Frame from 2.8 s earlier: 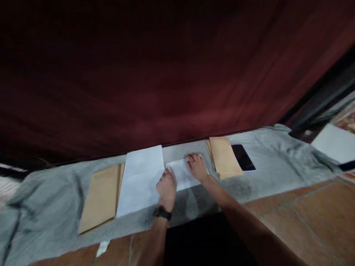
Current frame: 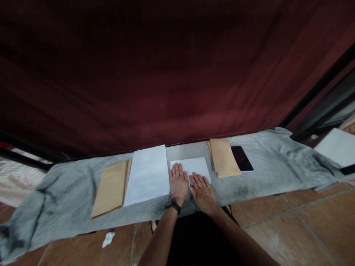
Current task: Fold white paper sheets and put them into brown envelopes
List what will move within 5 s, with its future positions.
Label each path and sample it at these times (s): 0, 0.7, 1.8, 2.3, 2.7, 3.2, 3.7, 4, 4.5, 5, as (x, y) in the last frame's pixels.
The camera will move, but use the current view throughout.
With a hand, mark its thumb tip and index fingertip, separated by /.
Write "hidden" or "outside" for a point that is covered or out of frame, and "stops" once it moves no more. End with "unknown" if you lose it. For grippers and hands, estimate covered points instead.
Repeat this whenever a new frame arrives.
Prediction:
folded white paper sheet: (190, 172) (190, 172) (189, 172) (189, 173) (189, 172) (189, 173) (190, 173) (190, 173) (198, 181) (196, 182)
left hand: (184, 173)/(180, 165) (200, 188)/(197, 176) (188, 173)/(186, 164) (185, 171)/(181, 162) (180, 169)/(174, 162) (195, 188)/(192, 176) (193, 189)/(191, 177) (197, 192)/(195, 178) (193, 197)/(200, 185) (196, 193)/(198, 182)
right hand: (191, 187)/(189, 177) (204, 189)/(204, 176) (201, 182)/(200, 172) (194, 168)/(196, 159) (198, 169)/(204, 160) (201, 171)/(203, 162) (206, 175)/(207, 174) (206, 177)/(207, 182) (211, 199)/(211, 207) (208, 198)/(204, 184)

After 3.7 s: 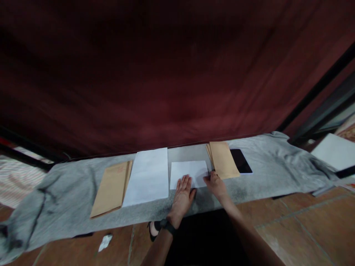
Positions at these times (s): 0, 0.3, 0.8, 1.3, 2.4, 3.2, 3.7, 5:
folded white paper sheet: (190, 174) (191, 174) (198, 183) (196, 183) (196, 182) (194, 192) (198, 185) (192, 175)
left hand: (193, 190)/(191, 179) (197, 194)/(195, 180) (193, 199)/(200, 186) (196, 195)/(198, 183) (192, 198)/(198, 184) (188, 204)/(197, 193) (188, 203)/(198, 192) (189, 187)/(187, 186)
right hand: (206, 177)/(207, 175) (206, 178)/(207, 183) (211, 200)/(211, 208) (208, 200)/(204, 185) (211, 200)/(202, 191) (209, 206)/(199, 203) (212, 202)/(201, 199) (201, 184)/(195, 173)

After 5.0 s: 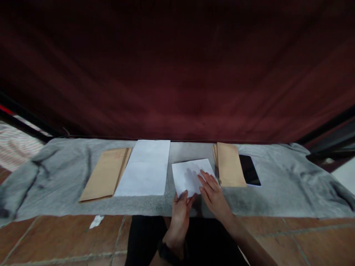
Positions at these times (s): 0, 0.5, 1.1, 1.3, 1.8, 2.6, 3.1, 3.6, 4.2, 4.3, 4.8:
left hand: (188, 189)/(186, 186) (181, 191)/(177, 189) (201, 202)/(193, 184) (192, 199)/(187, 183) (188, 198)/(186, 182) (192, 194)/(189, 179) (192, 182)/(192, 169) (182, 180)/(178, 167) (195, 183)/(195, 170) (194, 183)/(194, 170) (186, 178)/(184, 166)
right hand: (202, 189)/(198, 176) (196, 193)/(193, 181) (201, 195)/(198, 181) (204, 196)/(206, 181) (213, 181)/(211, 171) (207, 189)/(205, 175) (195, 179)/(193, 168) (197, 178)/(198, 166) (194, 175)/(191, 166) (193, 175)/(191, 166) (196, 174)/(199, 164)

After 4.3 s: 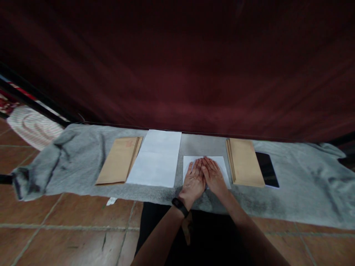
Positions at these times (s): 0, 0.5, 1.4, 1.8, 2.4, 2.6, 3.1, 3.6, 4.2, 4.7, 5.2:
left hand: (204, 177)/(205, 164) (196, 171)/(194, 159) (196, 170)/(193, 159) (213, 189)/(212, 175) (200, 194)/(194, 178) (199, 194)/(194, 178) (199, 194)/(200, 180) stops
right hand: (203, 169)/(201, 160) (206, 168)/(210, 158) (211, 192)/(216, 178) (216, 194)/(220, 180) (218, 200)/(226, 186) (220, 201)/(228, 187) (209, 199)/(208, 185) (222, 198)/(225, 184) (216, 193)/(216, 180) (229, 196)/(228, 186) (227, 186)/(227, 187)

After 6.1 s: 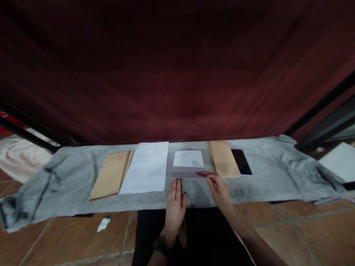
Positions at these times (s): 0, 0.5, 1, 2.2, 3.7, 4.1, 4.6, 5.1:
folded white paper sheet: (188, 166) (192, 179) (192, 181) (192, 174) (191, 171) stops
left hand: (184, 194)/(180, 180) (177, 198)/(179, 187) (181, 203)/(186, 197) (180, 177)/(179, 180) (180, 169)/(177, 171) (196, 178)/(193, 168) (193, 183)/(194, 169) (186, 178)/(182, 168)
right hand: (208, 181)/(205, 179) (210, 197)/(207, 197) (208, 198)/(202, 195) (205, 179)/(202, 174) (197, 178)/(197, 168) (199, 179)/(197, 169) (189, 180)/(188, 168) (194, 184)/(197, 171)

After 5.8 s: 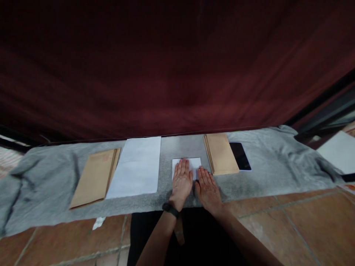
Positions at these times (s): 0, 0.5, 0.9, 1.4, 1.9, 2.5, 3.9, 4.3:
left hand: (190, 173)/(188, 161) (185, 173)/(184, 162) (185, 173)/(184, 161) (181, 171)/(176, 160) (191, 181)/(190, 168) (185, 186)/(187, 172) (187, 191)/(189, 176) (182, 190)/(181, 175)
right hand: (198, 184)/(199, 170) (190, 175)/(189, 164) (188, 171)/(188, 162) (194, 172)/(197, 160) (196, 172)/(198, 161) (189, 188)/(189, 175) (193, 191)/(190, 177) (196, 191)/(196, 177)

